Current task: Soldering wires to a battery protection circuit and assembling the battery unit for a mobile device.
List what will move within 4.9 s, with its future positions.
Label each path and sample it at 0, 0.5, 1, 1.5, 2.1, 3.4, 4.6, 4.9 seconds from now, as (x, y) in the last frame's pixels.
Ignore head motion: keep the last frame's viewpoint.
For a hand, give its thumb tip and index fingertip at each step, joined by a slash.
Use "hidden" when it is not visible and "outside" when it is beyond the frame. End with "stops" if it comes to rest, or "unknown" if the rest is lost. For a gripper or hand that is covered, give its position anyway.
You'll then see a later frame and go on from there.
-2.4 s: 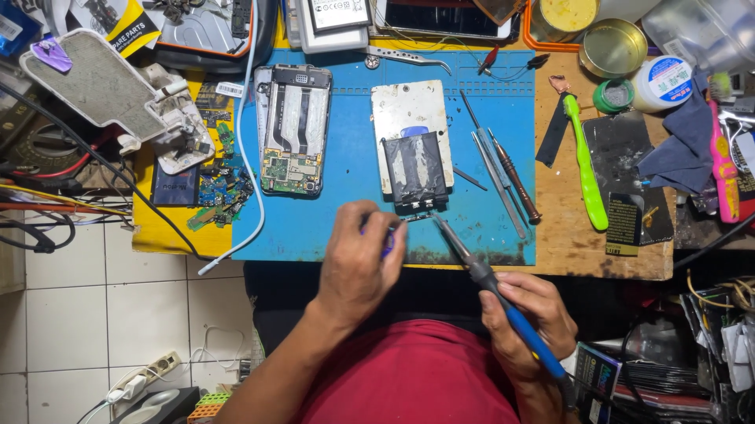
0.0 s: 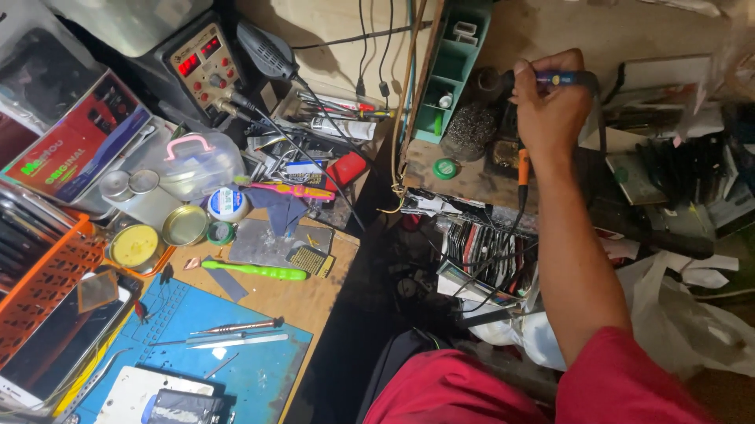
blue-handled soldering iron: (545, 79) (526, 91) (507, 123) hidden hidden hidden hidden hidden
black phone battery: (184, 409) (184, 409) (184, 409) (184, 409) (172, 420) outside outside outside
right hand: (519, 62)/(535, 70) (496, 75)/(512, 82) (485, 134)/(497, 127) (243, 389)/(225, 383) (178, 422)/outside (236, 404)/(235, 404) (223, 390)/(222, 402) outside

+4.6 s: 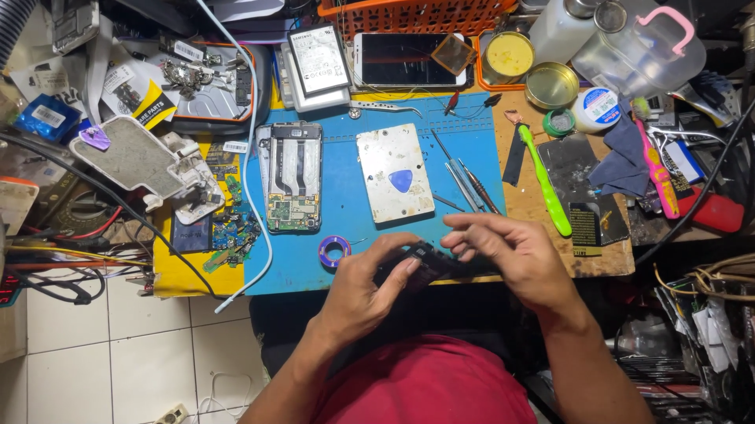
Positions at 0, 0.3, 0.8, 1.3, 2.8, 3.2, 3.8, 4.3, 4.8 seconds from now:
black phone battery: (422, 261) (432, 284) (424, 264) (426, 269) (416, 240) (412, 242) (420, 259) (416, 270) (422, 268)
left hand: (417, 260)/(425, 243) (412, 278)/(430, 269) (415, 277)/(411, 285) (424, 281)/(422, 290) (424, 263)/(424, 264) (415, 260)/(421, 262) (429, 264)/(433, 240) (415, 234)/(419, 246) (426, 252)/(432, 253)
right hand: (466, 232)/(444, 232) (446, 286)/(431, 280) (456, 272)/(445, 259) (445, 280)/(432, 271) (433, 260)/(441, 268) (451, 251)/(455, 249) (444, 253)/(438, 245) (465, 244)/(464, 227) (444, 253)/(450, 223)

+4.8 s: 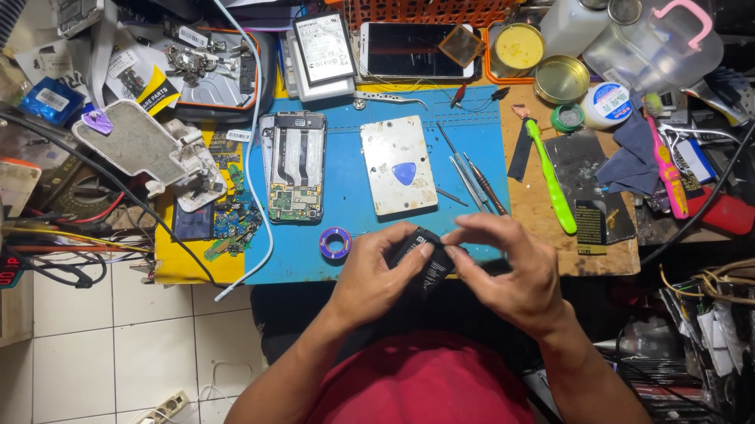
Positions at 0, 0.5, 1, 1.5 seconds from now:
black phone battery: (425, 261) (427, 257) (429, 236) (433, 243)
left hand: (429, 245)/(434, 246) (419, 236)/(426, 244) (420, 246)/(422, 230) (423, 262)/(423, 245)
right hand: (447, 246)/(454, 216) (460, 257)/(468, 243) (450, 254)/(447, 246) (436, 253)/(446, 248)

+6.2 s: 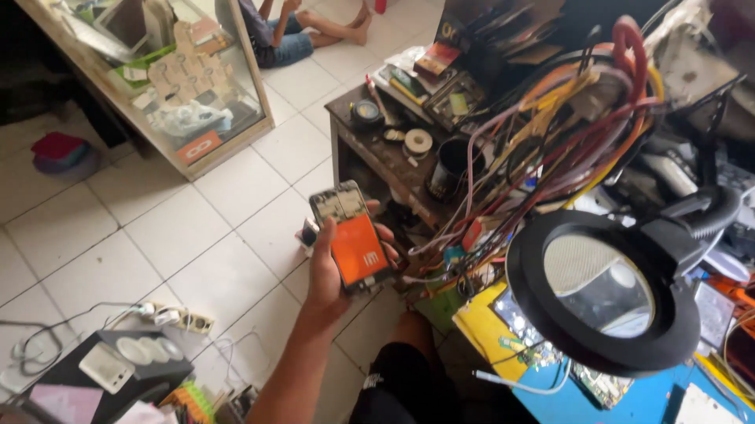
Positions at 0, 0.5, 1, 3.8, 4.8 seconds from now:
orange phone battery: (357, 249) (407, 366) (431, 394) outside outside
backless phone with removable-battery bay: (353, 238) (406, 355) (433, 382) hidden hidden
left hand: (332, 221)/(379, 207) (372, 318)/(434, 321) (409, 342)/(458, 384) outside/(446, 419) outside

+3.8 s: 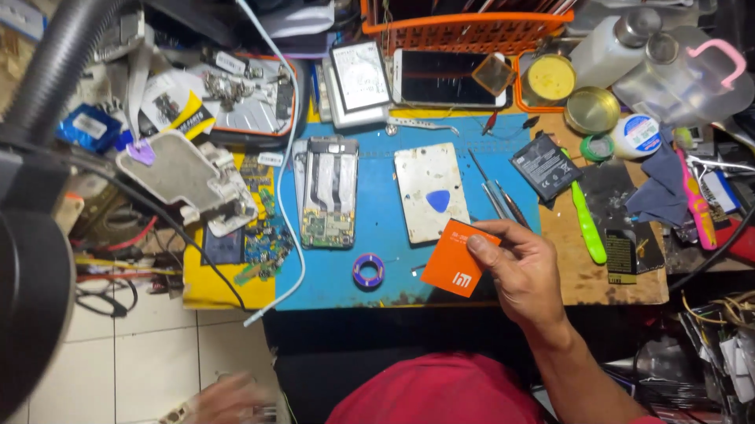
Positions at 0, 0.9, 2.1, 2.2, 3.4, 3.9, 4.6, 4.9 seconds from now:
orange phone battery: (460, 258) (472, 300) (493, 244) (499, 260) (468, 286) (461, 300) (464, 284) (467, 284)
left hand: (296, 387)/(292, 357) (461, 291)/(465, 295) unknown
right hand: (473, 243)/(473, 231) (474, 301)/(472, 290) (514, 256)/(515, 233) (510, 269)/(514, 253) (474, 292)/(477, 272) (495, 299)/(486, 264) (487, 299)/(482, 274) (490, 298)/(486, 275)

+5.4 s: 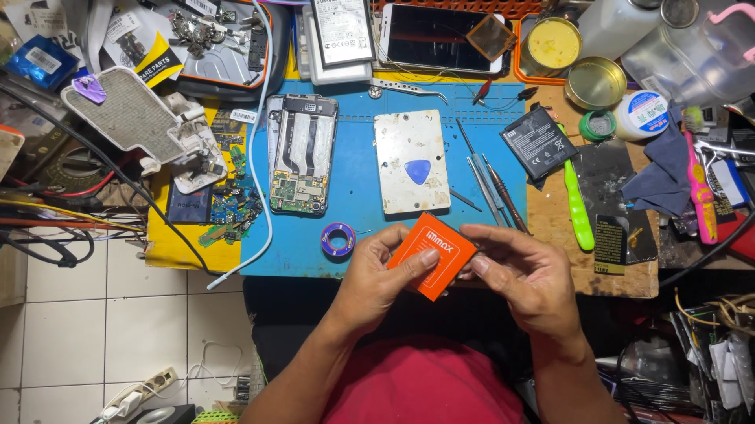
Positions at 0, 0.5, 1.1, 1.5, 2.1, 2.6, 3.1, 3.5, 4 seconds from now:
orange phone battery: (431, 256) (429, 261) (432, 266) (432, 263) (428, 260) (397, 246) (382, 234) (405, 244) (411, 242)
straight metal tweezers: (485, 192) (485, 192) (485, 192) (485, 192) (485, 192) (485, 192) (485, 192) (479, 176) (453, 215)
brown precision screwdriver: (507, 200) (507, 200) (507, 200) (507, 200) (507, 200) (507, 200) (507, 200) (510, 153) (533, 186)
left hand: (440, 254)/(431, 253) (447, 253)/(451, 247) (441, 265)/(443, 263) (443, 259)/(439, 260) (435, 259)/(435, 249) (408, 238)/(414, 219) (394, 223)/(399, 211) (417, 231)/(426, 218) (425, 232)/(435, 221)
right hand: (468, 264)/(463, 231) (470, 252)/(466, 232) (469, 259)/(467, 245) (465, 253)/(465, 239) (457, 243)/(459, 236) (486, 210)/(483, 198) (488, 198)/(494, 189) (486, 182)/(488, 180) (459, 230)/(461, 232)

